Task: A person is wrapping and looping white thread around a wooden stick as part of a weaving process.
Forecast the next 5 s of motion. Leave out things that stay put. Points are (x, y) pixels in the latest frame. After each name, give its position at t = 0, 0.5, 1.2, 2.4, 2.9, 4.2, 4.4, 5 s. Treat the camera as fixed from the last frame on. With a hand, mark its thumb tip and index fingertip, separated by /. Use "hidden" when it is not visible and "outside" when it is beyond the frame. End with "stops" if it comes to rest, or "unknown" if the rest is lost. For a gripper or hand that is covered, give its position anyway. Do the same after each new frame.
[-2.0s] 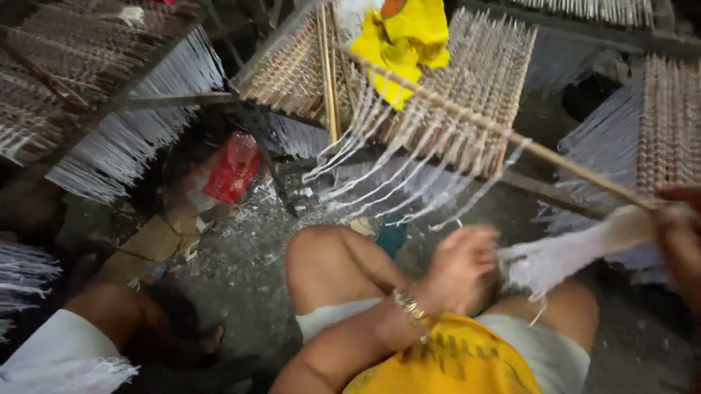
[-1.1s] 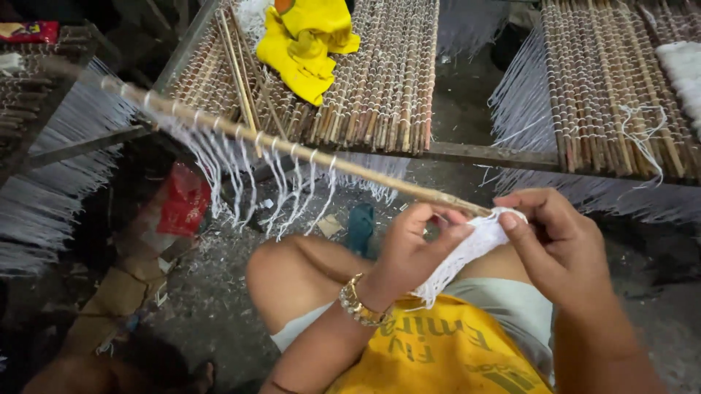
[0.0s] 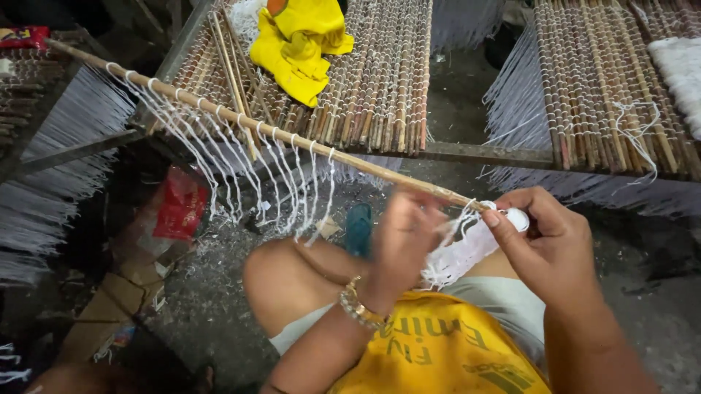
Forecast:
wooden stick with white thread loops: (274, 131) (277, 129) (283, 142) (278, 154) (272, 160) (349, 102) (359, 74) (293, 147)
bundle of white thread: (469, 246) (471, 230) (466, 252) (457, 255) (471, 253) (474, 237) (486, 226) (451, 237)
left hand: (440, 219)/(434, 207) (490, 246)/(461, 217) (464, 230)/(467, 225) (420, 224)/(404, 221) (416, 222)/(402, 215) (332, 219)/(349, 240) (351, 237)/(361, 245) (433, 210)/(440, 201)
right hand: (491, 220)/(497, 216) (500, 215)/(487, 211) (510, 214)/(493, 215) (490, 225)/(490, 214) (485, 223)/(493, 221) (542, 156)/(544, 152) (556, 139)/(559, 135) (500, 204)/(490, 189)

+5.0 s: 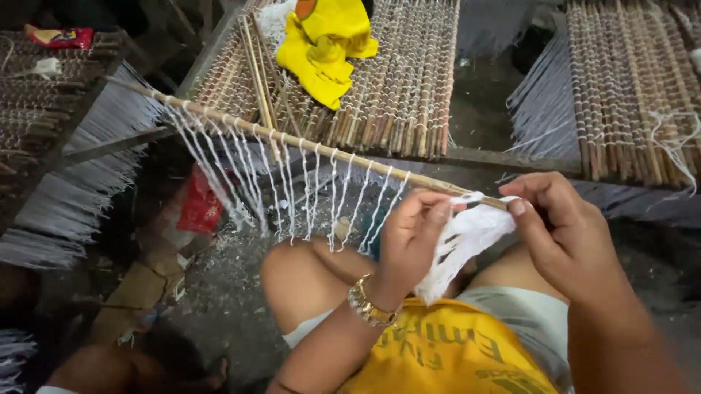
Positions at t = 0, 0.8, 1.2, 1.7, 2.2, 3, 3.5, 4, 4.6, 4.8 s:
wooden stick with white thread loops: (312, 147) (264, 132) (243, 148) (258, 157) (264, 154) (278, 148) (278, 139) (272, 143) (281, 136) (274, 141)
bundle of white thread: (466, 239) (470, 244) (491, 271) (514, 301) stops
left hand: (448, 213)/(455, 205) (453, 219)/(462, 194) (376, 188)/(388, 177) (408, 210)/(421, 200) (455, 236)/(460, 227) (435, 214)/(447, 209) (459, 228)/(465, 217) (456, 220)/(460, 218) (448, 215)/(450, 205) (438, 210)/(444, 237)
right hand: (517, 210)/(508, 194) (490, 222)/(490, 216) (583, 289)/(579, 281) (586, 245)/(585, 236) (480, 219)/(477, 206) (486, 219)/(490, 203) (486, 220)/(492, 206) (484, 221)/(488, 208) (498, 219)/(494, 208) (517, 220)/(495, 210)

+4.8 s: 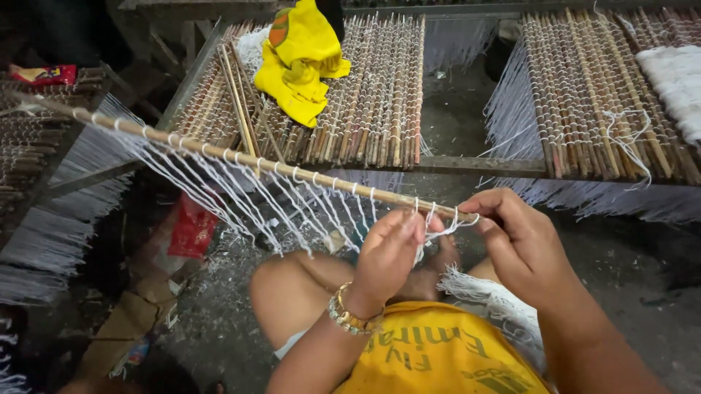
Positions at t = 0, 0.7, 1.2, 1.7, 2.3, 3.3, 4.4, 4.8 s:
wooden stick with white thread loops: (250, 161) (313, 105) hidden hidden (534, 73) (553, 110) (520, 91) (520, 91)
thin wooden stick: (256, 102) (256, 102) (256, 102) (256, 102) (256, 102) (256, 102) (256, 102) (240, 86)
bundle of white thread: (493, 299) (493, 299) (493, 299) (493, 299) (493, 299) (493, 299) (379, 258) (346, 264)
left hand: (410, 216)/(418, 242) (392, 214)/(396, 242) (384, 269)/(391, 277) (383, 267)/(391, 275) (388, 271)/(395, 277) (373, 272)/(378, 275) (387, 247)/(392, 251) (328, 255)/(336, 251)
right hand: (485, 220)/(465, 212) (559, 207)/(510, 173) unknown

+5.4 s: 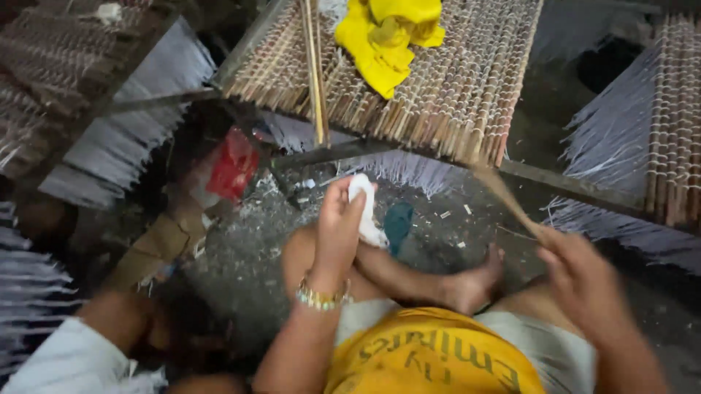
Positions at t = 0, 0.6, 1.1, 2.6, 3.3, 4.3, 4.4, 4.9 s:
thin wooden stick: (506, 197) (508, 256) (507, 256) (471, 238) (452, 235) (456, 227) (456, 224) (465, 239)
bundle of white thread: (365, 210) (382, 204) (390, 202) (505, 283) (518, 274) (511, 277) (515, 279) (520, 274)
left hand: (362, 199)/(360, 183) (391, 204)/(383, 183) (413, 216)/(379, 178) (511, 283)/(518, 278) (522, 289)/(518, 283) (508, 281)/(508, 281) (513, 292)/(521, 283) (503, 283)/(516, 277)
right hand: (547, 260)/(540, 234) (626, 333)/(629, 312) (627, 335)/(616, 325) (575, 281)/(559, 262) (538, 291)/(546, 276) (553, 275)/(554, 273) (565, 273)/(558, 271) (546, 281)/(552, 256)

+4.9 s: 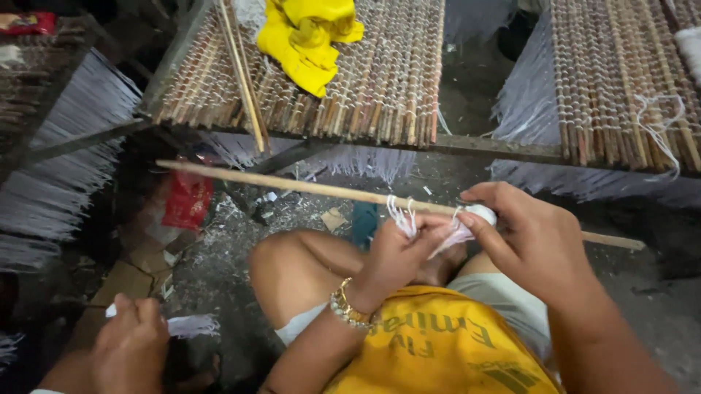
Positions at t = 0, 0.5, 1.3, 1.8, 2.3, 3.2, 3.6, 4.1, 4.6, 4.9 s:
thin wooden stick: (400, 202) (433, 196) (444, 185) (460, 157) (476, 128) (433, 184) (422, 183) (415, 177) (425, 183) (426, 185)
bundle of white thread: (462, 227) (463, 230) (482, 223) (502, 215) (523, 206) (470, 224) (465, 230) (484, 218) (472, 224) (468, 225)
left hand: (440, 235)/(452, 227) (374, 201)/(390, 199) (283, 172)/(287, 171) (301, 164)/(321, 190) (428, 209)/(428, 204) (446, 209)/(457, 203) (419, 195)/(429, 198) (476, 228)/(464, 209) (449, 219)/(457, 209) (456, 226)/(461, 216)
right hand: (470, 221)/(472, 198) (494, 215)/(492, 205) (526, 208)/(521, 204) unknown

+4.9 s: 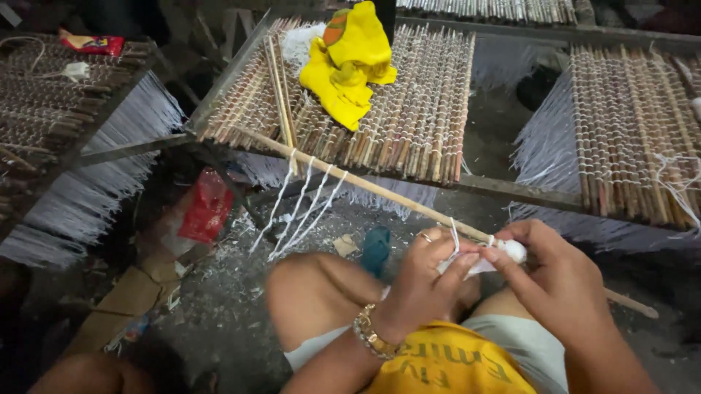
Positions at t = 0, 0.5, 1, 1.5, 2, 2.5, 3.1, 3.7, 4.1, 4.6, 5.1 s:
thin wooden stick: (444, 219) (436, 222) (421, 226) (433, 231) (464, 237) (441, 226) (460, 195) (480, 221) (400, 210) (375, 205) (379, 204)
bundle of white thread: (482, 260) (485, 263) (487, 267) (473, 260) (476, 267) (474, 267) (495, 250) (508, 251) (490, 273) stops
left hand: (472, 259)/(476, 251) (471, 262)/(481, 255) (472, 267)/(484, 257) (454, 265)/(459, 261) (411, 236)/(414, 231) (402, 222)/(413, 238) (366, 198)/(381, 221) (481, 246)/(485, 237) (487, 273)/(484, 266) (483, 283)/(474, 268) (475, 270)/(477, 264)
right hand: (494, 260)/(504, 247) (507, 254)/(504, 243) (507, 252)/(501, 243) (495, 260)/(491, 239) (514, 263)/(508, 248) (500, 258)/(498, 247) (529, 233)/(529, 219) (533, 253)/(529, 237) (526, 266)/(515, 249) (516, 266)/(506, 256) (516, 262)/(504, 256)

